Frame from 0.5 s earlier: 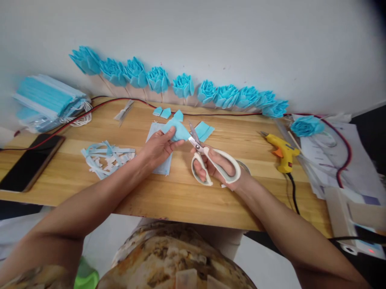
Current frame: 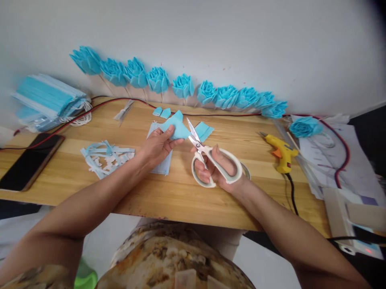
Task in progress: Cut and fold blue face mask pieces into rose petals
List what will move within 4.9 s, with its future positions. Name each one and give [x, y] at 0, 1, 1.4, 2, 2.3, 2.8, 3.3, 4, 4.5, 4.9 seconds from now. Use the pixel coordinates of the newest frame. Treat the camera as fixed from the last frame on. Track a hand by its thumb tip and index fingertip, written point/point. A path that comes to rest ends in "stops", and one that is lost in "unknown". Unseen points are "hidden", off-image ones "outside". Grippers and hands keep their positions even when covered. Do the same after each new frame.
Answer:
blue and white face mask piece: [177, 128] [174, 126] [171, 125] [169, 124] [171, 127] [179, 134] [179, 132] [179, 132] [175, 132] [175, 133]
left hand: [177, 125]/[175, 126] [178, 122]/[176, 122] [182, 128]/[178, 112] [179, 125]/[176, 112] [182, 130]/[180, 119] [188, 138]/[185, 134] [186, 135]/[182, 137] [186, 135]/[180, 137] [180, 128]/[180, 131] [181, 129]/[180, 135]
right hand: [213, 145]/[194, 155] [210, 149]/[191, 155] [210, 150]/[190, 157] [211, 150]/[191, 159] [210, 151]/[191, 160] [210, 150]/[188, 157] [209, 149]/[190, 153] [210, 150]/[190, 154] [206, 152]/[188, 156] [209, 152]/[189, 157]

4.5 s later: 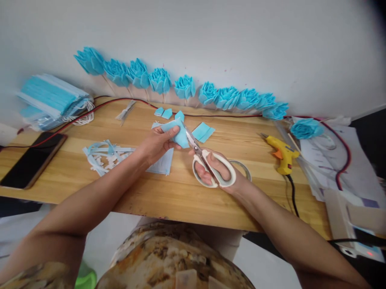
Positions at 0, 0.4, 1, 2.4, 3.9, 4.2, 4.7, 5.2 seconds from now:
white-handled scissors: [204, 158] [204, 158] [204, 158] [203, 157] [237, 138] [240, 141] stops
blue and white face mask piece: [177, 132] [176, 133] [182, 140] [182, 143] [187, 136] [189, 137] [191, 142] [194, 149]
left hand: [181, 128]/[182, 131] [183, 129]/[182, 135] [191, 138]/[189, 144] [193, 139]/[187, 143] [190, 143]/[191, 130] [192, 146]/[195, 130] [191, 145]/[193, 127] [194, 150]/[199, 131]
right hand: [207, 153]/[189, 156] [211, 152]/[190, 157] [209, 152]/[190, 157] [208, 151]/[193, 160] [225, 139]/[226, 131] [190, 148]/[196, 146] [203, 140]/[202, 137] [199, 143]/[205, 149]

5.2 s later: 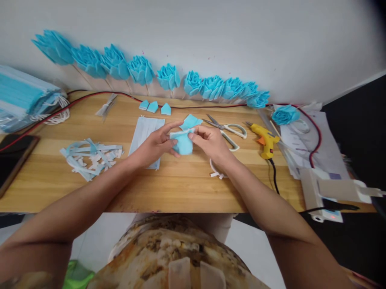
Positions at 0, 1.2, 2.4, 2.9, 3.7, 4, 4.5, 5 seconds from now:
blue and white face mask piece: [182, 141] [178, 133] [183, 122] [186, 125] [194, 127] [191, 126] [183, 139] [189, 146]
left hand: [182, 142]/[186, 123] [182, 134]/[170, 137] [166, 125]/[158, 125] [171, 124]/[168, 124] [177, 130]/[177, 122] [194, 165]/[192, 124] [184, 149]/[187, 140] [187, 157]/[191, 155]
right hand: [187, 134]/[193, 140] [193, 136]/[184, 133] [202, 120]/[198, 116] [202, 121]/[196, 115] [201, 122]/[196, 111] [198, 123]/[193, 111] [210, 114]/[204, 109] [194, 132]/[189, 122]

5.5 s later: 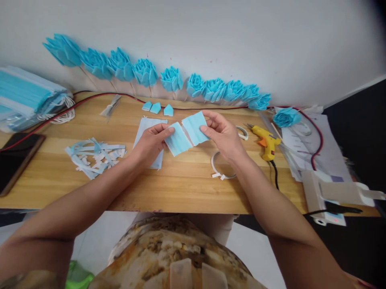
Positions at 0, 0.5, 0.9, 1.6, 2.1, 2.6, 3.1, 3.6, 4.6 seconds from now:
white-handled scissors: [240, 132] [240, 132] [226, 132] [243, 130] [215, 155] [206, 152] [208, 152] [207, 155] [200, 167]
blue and white face mask piece: [186, 133] [187, 137] [176, 139] [174, 131] [172, 129] [177, 133] [177, 133] [177, 132] [174, 135]
left hand: [178, 128]/[173, 132] [186, 139]/[184, 139] [181, 135]/[178, 136] [175, 126]/[173, 127] [171, 125]/[171, 125] [177, 131]/[177, 130] [177, 132]/[178, 125] [176, 132]/[177, 126] [170, 134]/[180, 110]
right hand: [199, 127]/[199, 114] [197, 130]/[196, 115] [227, 127]/[223, 122] [242, 134]/[224, 128] [221, 161]/[196, 164] [210, 154]/[188, 160] [212, 156]/[190, 158] [204, 160]/[188, 159] [206, 170]/[180, 169]

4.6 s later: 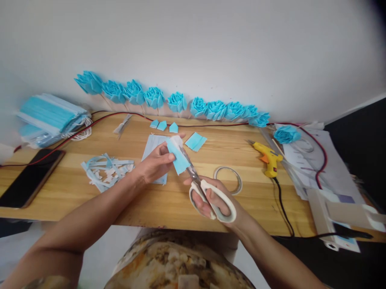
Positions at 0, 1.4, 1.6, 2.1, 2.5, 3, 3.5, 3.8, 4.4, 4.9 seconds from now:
blue and white face mask piece: [179, 154] [177, 156] [177, 156] [176, 153] [179, 154] [180, 161] [179, 162] stops
left hand: [175, 155]/[184, 131] [178, 160]/[182, 137] [177, 160]/[182, 137] [178, 157]/[180, 131] [177, 159]/[183, 128] [181, 166]/[186, 136] [183, 168]/[189, 138] [182, 168]/[188, 138] [186, 172]/[193, 142] [184, 170]/[190, 141]

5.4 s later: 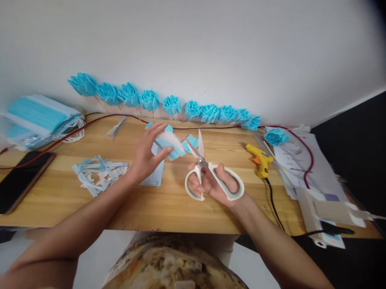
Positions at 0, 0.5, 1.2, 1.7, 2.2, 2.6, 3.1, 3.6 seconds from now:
white-handled scissors: [206, 169] [201, 164] [197, 175] [191, 175] stops
blue and white face mask piece: [170, 144] [166, 158] [162, 160] [162, 155] [162, 158] stops
left hand: [173, 148]/[168, 127] [171, 145]/[173, 139] [175, 149]/[172, 151] [183, 162]/[176, 146] [172, 151]/[175, 150] [174, 153]/[175, 151] [175, 152]/[175, 151] [170, 149]/[174, 152]
right hand: [220, 163]/[190, 170] [211, 158]/[185, 168] [198, 182]/[183, 178] [195, 178]/[181, 181] [195, 176]/[182, 180] stops

